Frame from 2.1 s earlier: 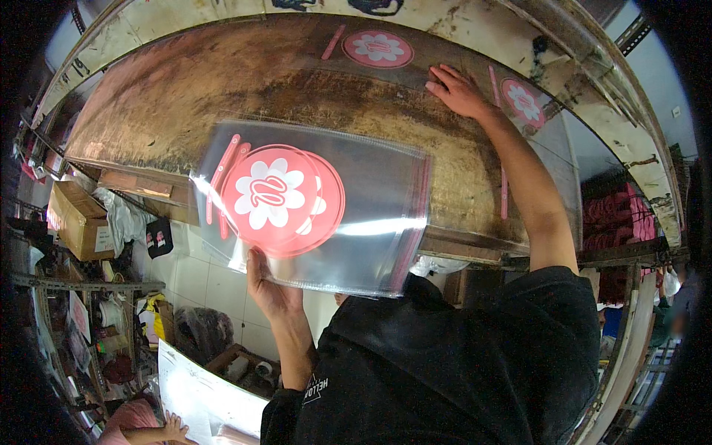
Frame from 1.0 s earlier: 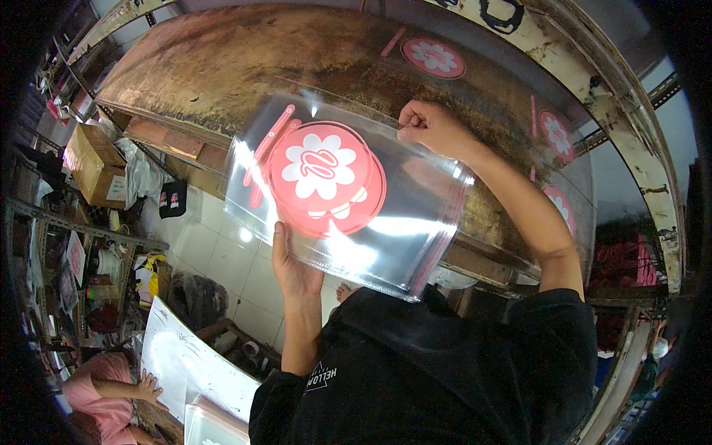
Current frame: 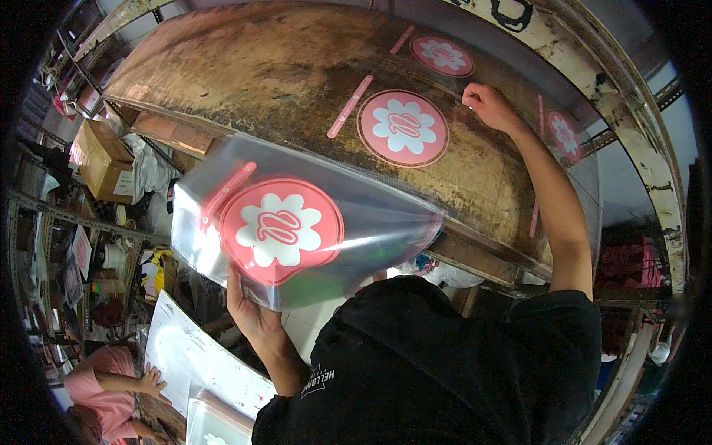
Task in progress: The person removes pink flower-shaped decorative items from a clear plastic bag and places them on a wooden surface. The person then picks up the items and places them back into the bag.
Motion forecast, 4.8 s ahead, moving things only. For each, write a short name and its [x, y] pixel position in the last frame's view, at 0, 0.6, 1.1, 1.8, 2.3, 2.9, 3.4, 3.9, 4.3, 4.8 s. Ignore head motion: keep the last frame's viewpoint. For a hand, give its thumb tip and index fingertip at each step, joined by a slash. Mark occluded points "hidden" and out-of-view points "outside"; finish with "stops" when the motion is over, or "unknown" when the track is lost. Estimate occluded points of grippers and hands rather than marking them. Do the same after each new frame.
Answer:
stack of clear bags with pink flower logos: [303, 231] [268, 276] [266, 272] [262, 267] [259, 272] [221, 282] [207, 208] [171, 220] [163, 251] [178, 236]
clear bag with pink flower logo: [303, 229] [267, 273] [265, 269] [264, 266] [257, 270] [211, 283] [171, 159] [271, 50] [279, 36] [283, 26]
clear bag with pink flower logo: hidden hidden hidden hidden hidden hidden hidden [171, 216] [163, 249] [178, 233]
left hand: [227, 269]/[235, 247] [211, 285]/[216, 261] [211, 283]/[217, 260] [210, 278]/[215, 256] [206, 278]/[212, 257] [164, 308]/[161, 280] [149, 248]/[154, 224] [118, 247]/[120, 225] [126, 266]/[129, 244] [138, 253]/[143, 238]
right hand: [464, 99]/[467, 99] [467, 99]/[471, 96] [441, 135]/[444, 109] [433, 155]/[437, 122] [425, 139]/[421, 107] [234, 230]/[226, 214] [192, 91]/[202, 94] [281, 15]/[282, 15] [293, 15]/[294, 0] [302, 47]/[312, 30]

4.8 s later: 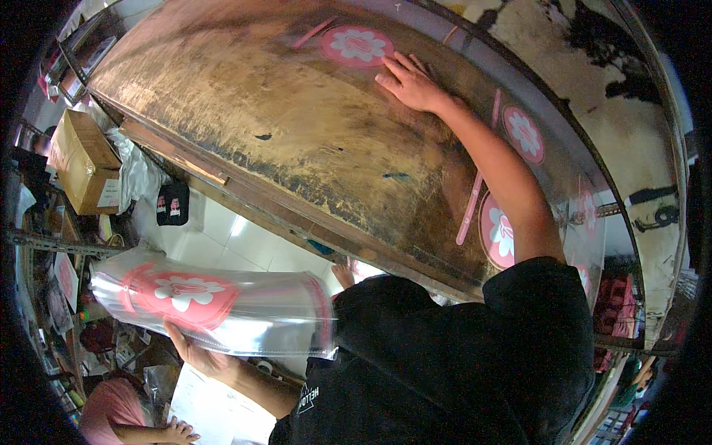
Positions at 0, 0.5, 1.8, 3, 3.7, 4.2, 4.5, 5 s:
stack of clear bags with pink flower logos: [217, 306] [220, 316] [226, 320] [223, 326] [229, 328] [223, 326] [225, 312] [229, 316]
clear bag with pink flower logo: [380, 55] [399, 48] hidden [395, 47] stops
clear bag with pink flower logo: [217, 303] [220, 313] [225, 317] [222, 323] [230, 306] [285, 171] [326, 125] [330, 122]
clear bag with pink flower logo: hidden hidden hidden hidden hidden [222, 323] [224, 308] [228, 311]
left hand: [170, 334]/[169, 311] [177, 339]/[174, 319] [182, 341]/[180, 320] [177, 345]/[171, 315] [169, 369]/[164, 341] [172, 339]/[170, 310] [173, 333]/[171, 305] [179, 336]/[178, 312]
right hand: [381, 80]/[389, 57] [403, 69]/[408, 50] unknown

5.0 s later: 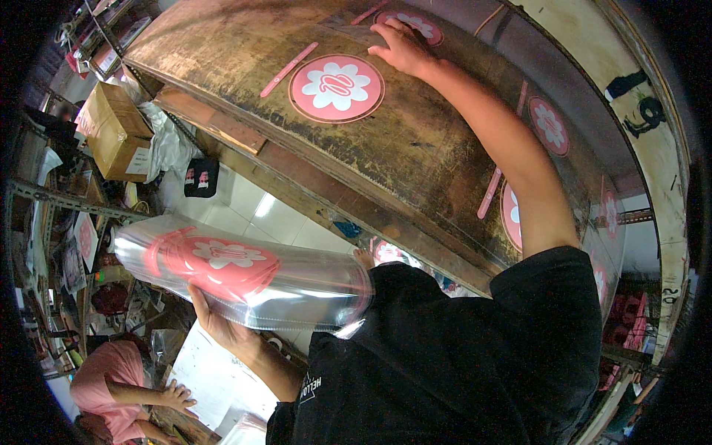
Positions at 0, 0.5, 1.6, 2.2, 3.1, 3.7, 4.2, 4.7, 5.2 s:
stack of clear bags with pink flower logos: [245, 273] [244, 270] [205, 282] [182, 284] [151, 224] [162, 207] [162, 215] [163, 206] [139, 195]
clear bag with pink flower logo: [245, 268] [246, 265] [197, 288] [159, 274] [280, 17] [256, 1] outside outside outside
clear bag with pink flower logo: hidden hidden hidden hidden [152, 221] [164, 204] [164, 213] [165, 204] [141, 194]
left hand: [191, 287]/[195, 264] [195, 277]/[199, 253] [154, 308]/[150, 274] [142, 329]/[137, 306] [117, 253]/[122, 237] [126, 221]/[132, 211] [127, 226]/[135, 216] [128, 223]/[133, 209] [104, 209]/[112, 191]
right hand: [371, 48]/[376, 31] [364, 137]/[366, 96] [223, 216]/[223, 183] [183, 196]/[185, 184] outside [269, 18]/[280, 2] [297, 10]/outside unknown

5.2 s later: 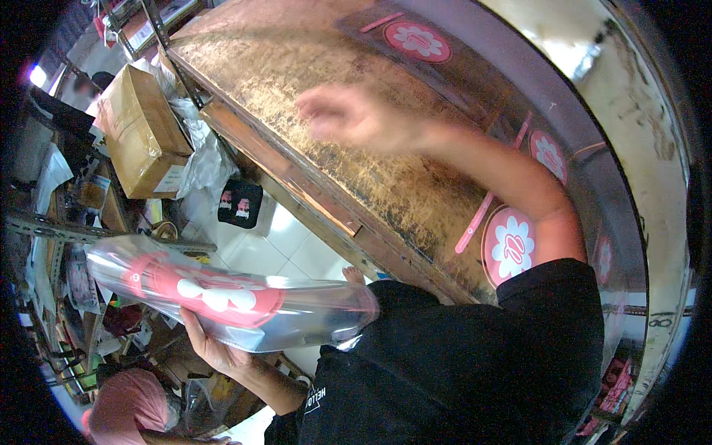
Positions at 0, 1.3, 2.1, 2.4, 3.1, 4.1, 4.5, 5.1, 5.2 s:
stack of clear bags with pink flower logos: [236, 300] [232, 301] [231, 292] [234, 290] [231, 294] [222, 297] [218, 298] [185, 308] [183, 292]
clear bag with pink flower logo: [238, 298] [319, 141] [376, 109] [373, 111] [374, 107] [378, 103] [377, 105] stops
clear bag with pink flower logo: hidden [232, 297] [231, 288] [236, 285] [234, 290] [224, 294] [220, 295] [186, 302] [180, 283]
left hand: [181, 317]/[185, 286] [181, 308]/[183, 283] [184, 301]/[188, 277] stops
right hand: [312, 130]/[299, 107] [348, 71]/[353, 73] [395, 87]/[391, 63] [364, 138]/[371, 94] [369, 134]/[373, 92] [374, 129]/[380, 91] [363, 129]/[366, 89] [205, 253]/[203, 245] [188, 224]/[191, 212]

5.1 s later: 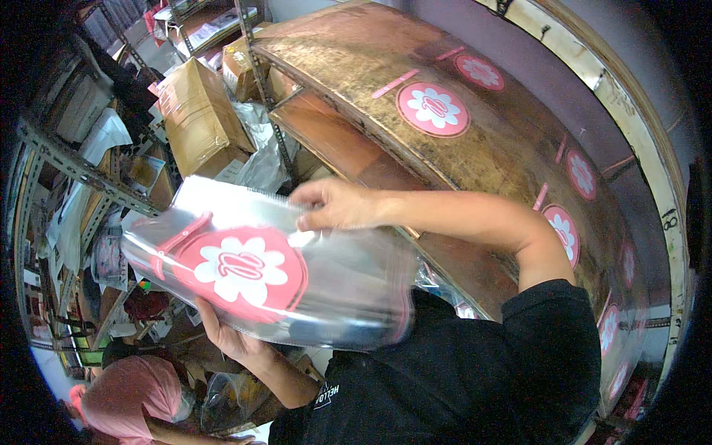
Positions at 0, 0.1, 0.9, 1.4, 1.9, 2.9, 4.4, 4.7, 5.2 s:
stack of clear bags with pink flower logos: [267, 280] [261, 267] [238, 139] [236, 150] [239, 150] [238, 174] [211, 171] [220, 156] [226, 159]
clear bag with pink flower logo: [271, 273] [265, 254] [272, 61] [383, 33] [380, 24] [380, 22] [367, 14] stops
clear bag with pink flower logo: hidden hidden [238, 136] [238, 148] [241, 148] [240, 173] [211, 161] [222, 133] [316, 66]
left hand: [198, 314]/[202, 277] [202, 310]/[204, 280] [192, 141]/[202, 125] [190, 160]/[199, 148] [197, 156]/[207, 145] [202, 178]/[205, 170] [155, 188]/[165, 168] [176, 189]/[184, 174] [188, 164]/[195, 151]
right hand: [302, 225]/[296, 219] [292, 193]/[291, 186] [301, 22]/[304, 26] [399, 15]/[404, 17] [379, 34]/[383, 24] [372, 28]/[379, 19] [225, 124]/[226, 128] [232, 82]/[234, 84] [329, 24]/[333, 26]

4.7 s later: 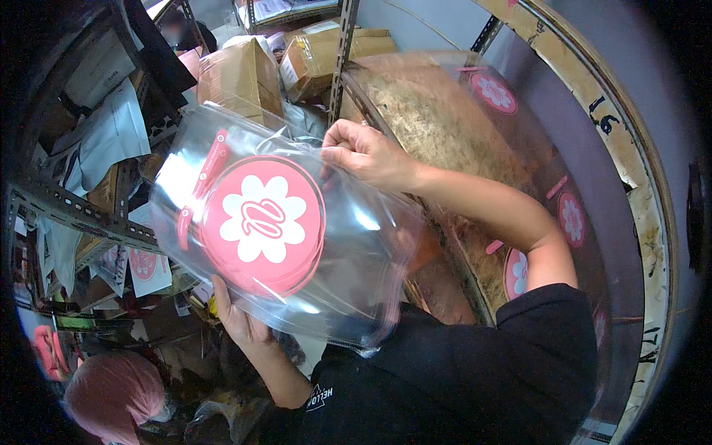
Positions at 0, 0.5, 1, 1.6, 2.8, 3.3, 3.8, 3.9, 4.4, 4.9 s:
stack of clear bags with pink flower logos: [278, 245] [288, 259] [283, 259] [281, 262] [278, 269] [280, 269] [280, 271] stops
clear bag with pink flower logo: [291, 228] [420, 138] [438, 128] stops
left hand: [213, 278]/[224, 253] [233, 251]/[244, 229] [228, 260]/[239, 236] [228, 261]/[238, 238] [229, 267]/[238, 244] [230, 268]/[239, 246] unknown
right hand: [324, 153]/[325, 153] [456, 93]/[458, 94] [470, 104]/[476, 101] [444, 129]/[446, 108] [448, 127]/[450, 106] [449, 129]/[450, 107] [449, 128]/[450, 107] [449, 128]/[450, 107] [449, 128]/[451, 106] [415, 122]/[411, 95]

